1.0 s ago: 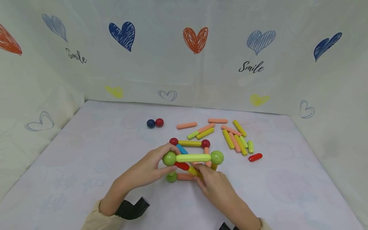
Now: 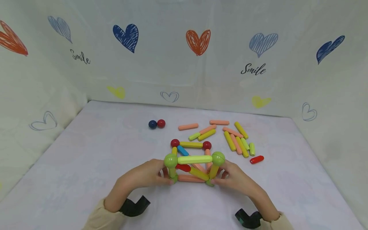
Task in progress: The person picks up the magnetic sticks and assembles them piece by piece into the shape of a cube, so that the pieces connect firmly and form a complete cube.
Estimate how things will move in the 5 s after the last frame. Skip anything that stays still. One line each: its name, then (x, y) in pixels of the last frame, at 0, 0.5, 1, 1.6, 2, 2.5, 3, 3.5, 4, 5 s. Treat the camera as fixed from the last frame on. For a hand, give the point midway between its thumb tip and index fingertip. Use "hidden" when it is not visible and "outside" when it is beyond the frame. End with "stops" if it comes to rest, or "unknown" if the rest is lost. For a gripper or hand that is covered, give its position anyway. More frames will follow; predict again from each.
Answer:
magnetic stick cube frame: (194, 162) (195, 164) (197, 171) (195, 160) (195, 157) stops
long yellow magnetic stick: (200, 174) (199, 178) (189, 183) hidden hidden hidden hidden hidden hidden hidden
long yellow magnetic stick: (207, 135) (207, 135) (207, 135) (207, 135) (207, 135) (207, 135) (207, 135) (207, 135) (208, 135) (216, 160)
left hand: (171, 180) (173, 180) (174, 167) (183, 142) (184, 143) (173, 136) (185, 155) (187, 157) (186, 157) (183, 152)
right hand: (208, 178) (207, 187) (195, 204) (176, 187) (174, 181) (180, 182) (207, 135) (210, 136) (211, 137) (217, 165)

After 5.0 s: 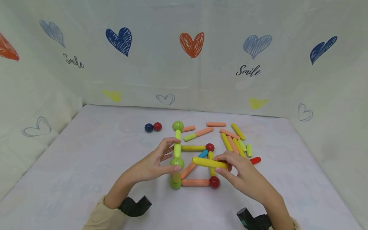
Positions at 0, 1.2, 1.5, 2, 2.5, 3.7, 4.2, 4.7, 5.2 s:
long yellow magnetic stick: (210, 164) (200, 165) (200, 166) (201, 166) (201, 166) (201, 165) (203, 163) stops
blue magnetic ball: (149, 128) (149, 128) (149, 128) (149, 128) (149, 129) (177, 194) (193, 191) (197, 190) (198, 190)
left hand: (179, 155) (175, 150) (161, 135) (143, 126) (147, 129) (176, 197) (195, 197) (202, 194) (181, 159)
right hand: (212, 168) (204, 169) (204, 169) (205, 169) (205, 169) (205, 168) (207, 166) stops

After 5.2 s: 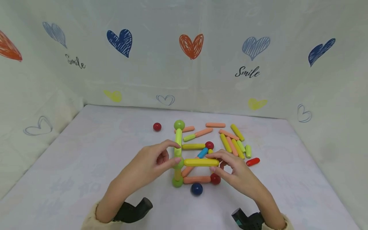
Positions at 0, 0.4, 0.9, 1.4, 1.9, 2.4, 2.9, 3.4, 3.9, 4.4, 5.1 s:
blue magnetic ball: (197, 189) (197, 189) (197, 189) (196, 192) (228, 161) stops
long pink magnetic stick: (232, 146) (232, 146) (232, 146) (232, 146) (232, 146) (232, 146) (232, 146) (232, 146) (232, 144) (233, 144) (219, 172)
left hand: (179, 158) (188, 164) (190, 166) stops
right hand: (206, 164) (207, 164) (207, 171) (191, 196) (224, 164) (224, 162) (232, 151) (226, 143) (226, 143) (230, 147) (217, 171)

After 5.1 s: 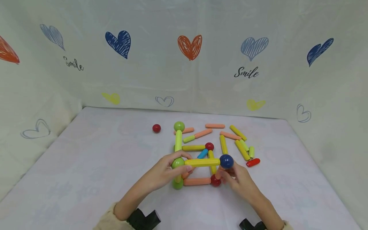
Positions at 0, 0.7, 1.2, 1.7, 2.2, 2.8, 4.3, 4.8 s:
short lime green magnetic stick: (251, 152) (251, 152) (251, 152) (252, 150) (253, 148) (225, 167) (190, 171) (190, 171)
left hand: (191, 166) (191, 167) (191, 166) (191, 165) (190, 164) (183, 162) (183, 164) (186, 164)
right hand: (217, 172) (216, 176) (228, 168) (253, 152) (254, 151) (222, 172) (213, 186) (232, 149)

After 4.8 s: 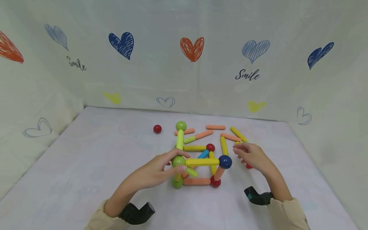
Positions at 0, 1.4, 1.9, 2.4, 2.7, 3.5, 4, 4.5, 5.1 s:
blue magnetic ball: (225, 162) (225, 162) (225, 162) (225, 162) (225, 162) (225, 162) (225, 162) (224, 162) (216, 180)
long pink magnetic stick: (219, 173) (219, 173) (219, 173) (219, 173) (219, 173) (219, 173) (219, 173) (219, 173) (211, 190)
short lime green magnetic stick: (192, 172) (192, 172) (192, 172) (192, 172) (192, 172) (192, 172) (192, 172) (190, 169) (186, 165)
long yellow magnetic stick: (224, 146) (237, 167) (205, 183) (204, 180) (203, 179) (200, 174) (204, 175) (204, 175) (197, 182)
left hand: (187, 164) (188, 169) (188, 169) (189, 168) (188, 168) (188, 169) (186, 169) (184, 169) (182, 155)
right hand: (233, 150) (230, 166) (199, 187) (198, 183) (198, 181) (199, 178) (212, 191) (213, 181) (204, 204)

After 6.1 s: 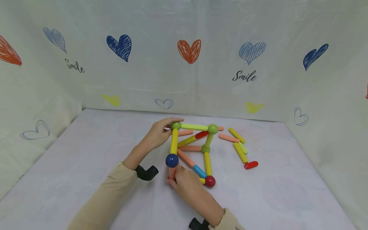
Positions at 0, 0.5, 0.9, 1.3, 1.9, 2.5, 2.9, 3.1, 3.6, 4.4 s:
long yellow magnetic stick: (240, 152) (240, 152) (240, 152) (240, 152) (240, 149) (221, 145) (196, 157) (193, 159) stops
left hand: (175, 127) (173, 125) (181, 153) (175, 162) (173, 161) (175, 162) (175, 162) (176, 161) (160, 141) (153, 130)
right hand: (168, 182) (172, 182) (205, 160) (241, 154) (245, 156) (228, 150) (204, 162) (200, 163) stops

